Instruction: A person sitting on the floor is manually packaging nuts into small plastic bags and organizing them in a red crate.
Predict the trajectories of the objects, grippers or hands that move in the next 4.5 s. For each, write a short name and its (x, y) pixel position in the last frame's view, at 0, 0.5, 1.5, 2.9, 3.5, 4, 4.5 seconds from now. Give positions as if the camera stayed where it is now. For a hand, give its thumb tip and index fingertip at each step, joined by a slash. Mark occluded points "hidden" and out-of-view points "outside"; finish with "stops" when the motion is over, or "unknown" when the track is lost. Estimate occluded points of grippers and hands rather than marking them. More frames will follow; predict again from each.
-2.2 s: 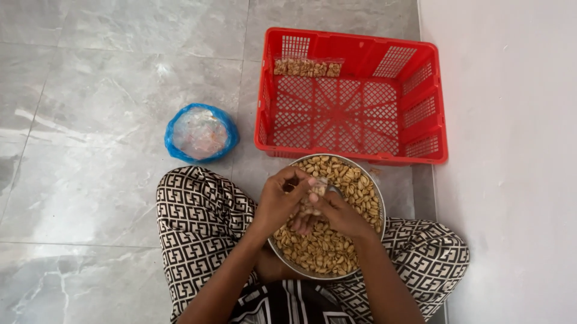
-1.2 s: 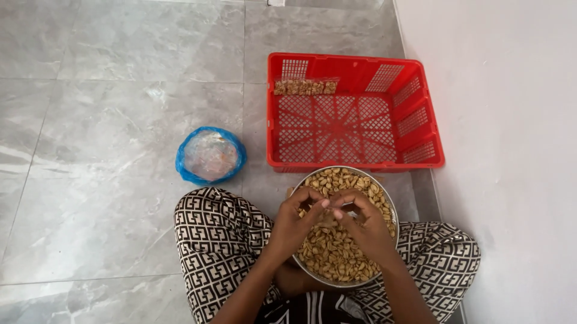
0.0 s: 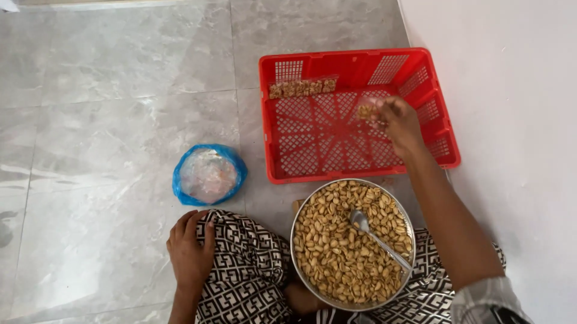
small clear packet of nuts: (368, 110) (347, 90) (341, 86) (347, 83) stops
small clear zip bag: hidden hidden hidden hidden hidden (193, 170) (343, 230)
left hand: (211, 226)/(205, 214) (206, 217)/(202, 207) (213, 211)/(210, 204) (206, 213)/(201, 209) (220, 176)/(211, 168) (188, 169)/(194, 167) (337, 222)/(339, 212)
right hand: (381, 104)/(377, 104) (354, 88)/(353, 89) (348, 87)/(349, 83) (385, 164)/(374, 144) (398, 190)/(382, 170) (388, 193)/(373, 173) (357, 216)/(345, 208)

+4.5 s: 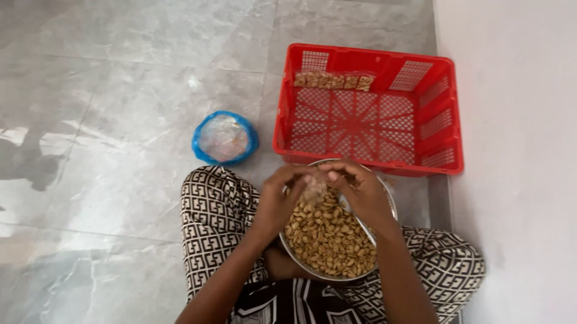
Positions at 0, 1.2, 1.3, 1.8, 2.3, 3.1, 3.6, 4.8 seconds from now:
small clear zip bag: (315, 187) (316, 178) (317, 179) (319, 182) (315, 181) (314, 185) (315, 186) (308, 177)
left hand: (310, 178)/(315, 170) (316, 185)/(317, 185) (316, 184)/(317, 186) (317, 186)/(317, 184) (314, 184)/(316, 182) (314, 187)/(313, 193) (317, 190)/(313, 189) (298, 173)/(297, 160)
right hand: (329, 177)/(322, 171) (317, 189)/(322, 189) (316, 191)/(320, 189) (324, 187)/(321, 187) (320, 190)/(319, 184) (317, 192)/(316, 191) (319, 185)/(314, 189) (315, 184)/(310, 180)

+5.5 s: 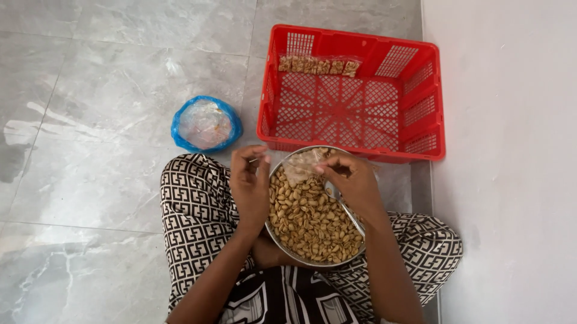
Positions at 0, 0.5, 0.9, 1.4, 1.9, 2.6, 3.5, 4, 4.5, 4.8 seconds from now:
small clear zip bag: (303, 167) (316, 182) (319, 191) (308, 190) (301, 190) (300, 192) (305, 195) (308, 193) (303, 193) (303, 192)
metal spoon: (345, 209) (345, 209) (345, 209) (345, 209) (341, 202) (363, 182) (357, 204) (344, 196) (342, 208) (351, 205)
left hand: (267, 155)/(266, 148) (326, 194)/(325, 167) (320, 203)/(328, 177) (313, 196)/(313, 172) (308, 199)/(305, 175) (309, 200)/(305, 176) (314, 204)/(314, 178) (317, 200)/(315, 175) (312, 200)/(308, 175) (310, 201)/(308, 175)
right hand: (317, 174)/(319, 174) (319, 186)/(316, 183) (321, 200)/(312, 200) (323, 194)/(316, 183) (353, 222)/(361, 220) (376, 198)/(375, 190) (393, 217)/(375, 211) (379, 224)/(369, 214) (364, 205)/(355, 210) (383, 210)/(370, 210)

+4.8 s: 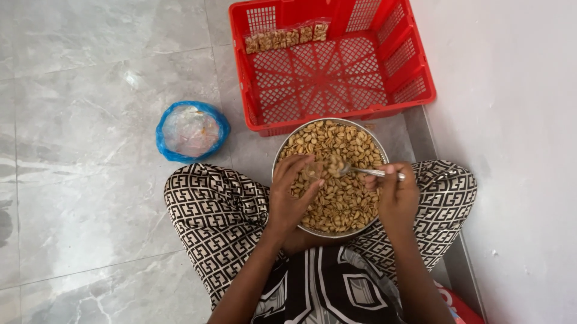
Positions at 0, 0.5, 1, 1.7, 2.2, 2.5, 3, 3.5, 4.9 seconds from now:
small clear zip bag: (312, 172) (319, 172) (317, 172) (317, 171) (322, 171) (325, 168) (321, 169) (323, 170) (327, 180)
metal spoon: (362, 171) (367, 166) (369, 167) (379, 165) (373, 161) (385, 158) (405, 154) (386, 164) (348, 178)
left hand: (321, 179)/(312, 155) (327, 182)/(316, 157) (323, 177)/(316, 154) (323, 176)/(314, 149) (326, 177)/(321, 153) (328, 177)/(330, 153) (310, 158)/(322, 142) (321, 172)/(328, 158) (328, 175)/(328, 177)
right hand: (394, 167)/(380, 170) (403, 175)/(390, 173) (400, 169)/(389, 169) (414, 167)/(397, 168) (416, 178)/(398, 172) (380, 176)/(387, 147) (378, 161)/(383, 156) (379, 162)/(362, 162) (332, 180)/(330, 186)

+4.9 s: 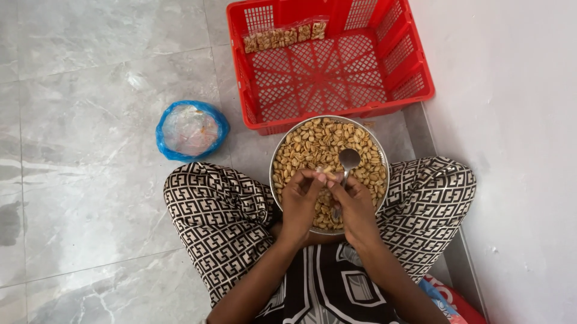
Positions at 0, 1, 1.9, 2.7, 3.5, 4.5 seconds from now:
small clear zip bag: (324, 180) (331, 175) (338, 175) (324, 172) (326, 177) (326, 177)
metal spoon: (344, 178) (364, 172) (373, 172) (350, 173) (326, 165) (326, 165)
left hand: (324, 175)/(325, 177) (333, 183)/(325, 161) (336, 183)/(330, 166) (323, 178)/(322, 171) (327, 185)/(323, 174) (323, 183)/(321, 179)
right hand: (329, 180)/(327, 186) (350, 171)/(347, 175) (359, 169)/(354, 175) (352, 176)/(348, 162) (333, 179)/(330, 178) (332, 184)/(328, 181)

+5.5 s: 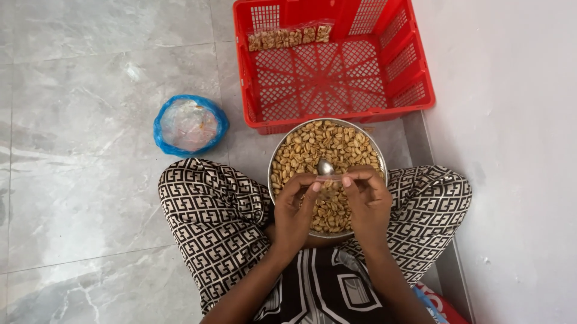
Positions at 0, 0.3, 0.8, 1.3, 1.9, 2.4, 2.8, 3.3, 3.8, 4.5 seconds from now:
left hand: (318, 184)/(323, 182) (337, 186)/(331, 179) (326, 179)/(335, 185) (318, 179)/(335, 182) (318, 179)/(336, 181) (314, 177)/(323, 160) (320, 174)/(318, 174) (320, 174)/(324, 176) (320, 175)/(327, 177) (309, 168)/(315, 169)
right hand: (350, 176)/(346, 181) (336, 182)/(334, 187) (339, 180)/(335, 187) (327, 178)/(328, 174) (342, 173)/(326, 177) (323, 177)/(328, 160) (328, 180)/(324, 174) (342, 172)/(331, 182) (330, 174)/(328, 181) (330, 178)/(324, 177)

